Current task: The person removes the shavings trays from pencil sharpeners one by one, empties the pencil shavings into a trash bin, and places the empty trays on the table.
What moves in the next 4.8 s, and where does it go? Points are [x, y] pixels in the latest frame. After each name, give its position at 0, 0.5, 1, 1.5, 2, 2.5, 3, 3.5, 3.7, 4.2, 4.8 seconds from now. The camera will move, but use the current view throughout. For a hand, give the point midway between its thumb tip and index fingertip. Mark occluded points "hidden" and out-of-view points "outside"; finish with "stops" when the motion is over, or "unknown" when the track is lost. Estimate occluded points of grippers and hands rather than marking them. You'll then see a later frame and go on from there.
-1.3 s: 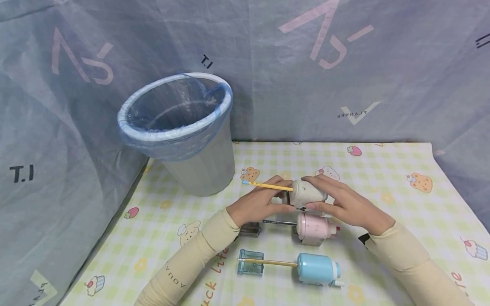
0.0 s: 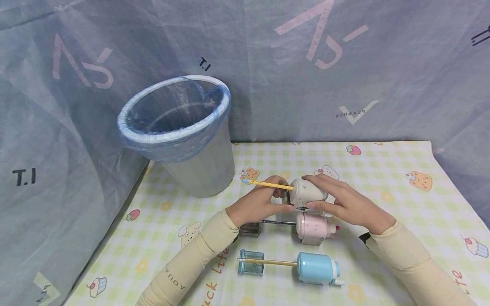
white pencil sharpener with yellow pencil: [306, 192] [307, 192] [307, 192] [307, 192] [307, 192] [311, 191] [317, 191] [317, 190] [318, 189] stops
clear gray shavings tray: [288, 197] [288, 197] [287, 197] [286, 197] [286, 196] [287, 195] [273, 191] [270, 191] [269, 190] [266, 190] [264, 191]
left hand: [294, 200] [294, 200] [293, 200] [291, 200] [291, 199] [286, 196] [269, 189] [266, 191] [265, 192] [263, 192] [259, 192]

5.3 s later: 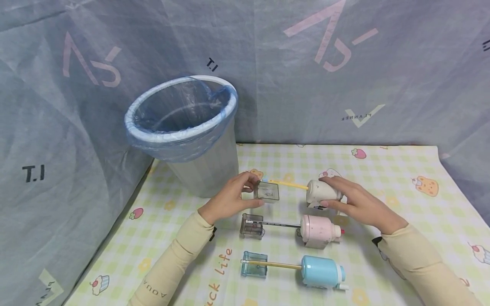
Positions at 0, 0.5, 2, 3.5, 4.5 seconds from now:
white pencil sharpener with yellow pencil: [323, 194] [323, 194] [315, 199] stops
clear gray shavings tray: [266, 191] [265, 190] [263, 189] [265, 192] [256, 178]
left hand: [263, 192] [261, 192] [257, 190] [260, 193] [250, 181]
right hand: [323, 192] [322, 192] [315, 198] stops

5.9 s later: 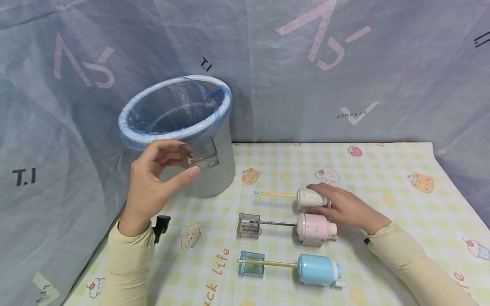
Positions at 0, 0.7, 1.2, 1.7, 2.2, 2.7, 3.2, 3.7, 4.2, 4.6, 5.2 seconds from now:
clear gray shavings tray: [199, 154] [179, 151] [164, 150] [161, 150] [154, 140] [148, 115] [147, 107] [146, 104] [148, 100] [155, 95] [155, 89]
left hand: [189, 160] [169, 155] [154, 153] [150, 153] [140, 143] [134, 122] [135, 113] [136, 109] [137, 104] [147, 96] [148, 92]

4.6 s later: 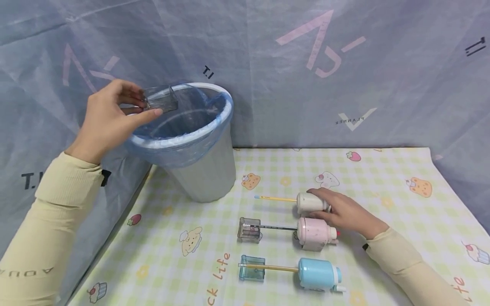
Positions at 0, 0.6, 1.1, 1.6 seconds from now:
clear gray shavings tray: [159, 101] [160, 96] [167, 95] [174, 96]
left hand: [152, 102] [152, 98] [161, 95] [167, 94]

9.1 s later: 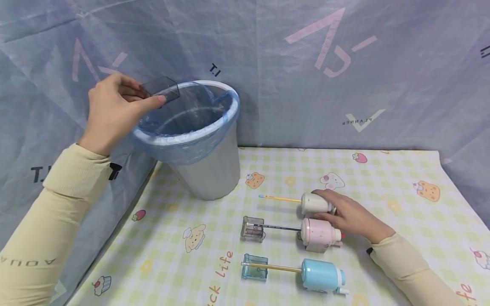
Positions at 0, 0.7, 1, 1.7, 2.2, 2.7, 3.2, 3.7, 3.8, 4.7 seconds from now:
clear gray shavings tray: [161, 91] [163, 106] [165, 112] [195, 142] [209, 154] [222, 168] [231, 177] [241, 190] [242, 192] [241, 201]
left hand: [153, 94] [153, 113] [155, 121] [182, 152] [196, 165] [211, 178] [219, 187] [232, 199] [233, 201] [233, 208]

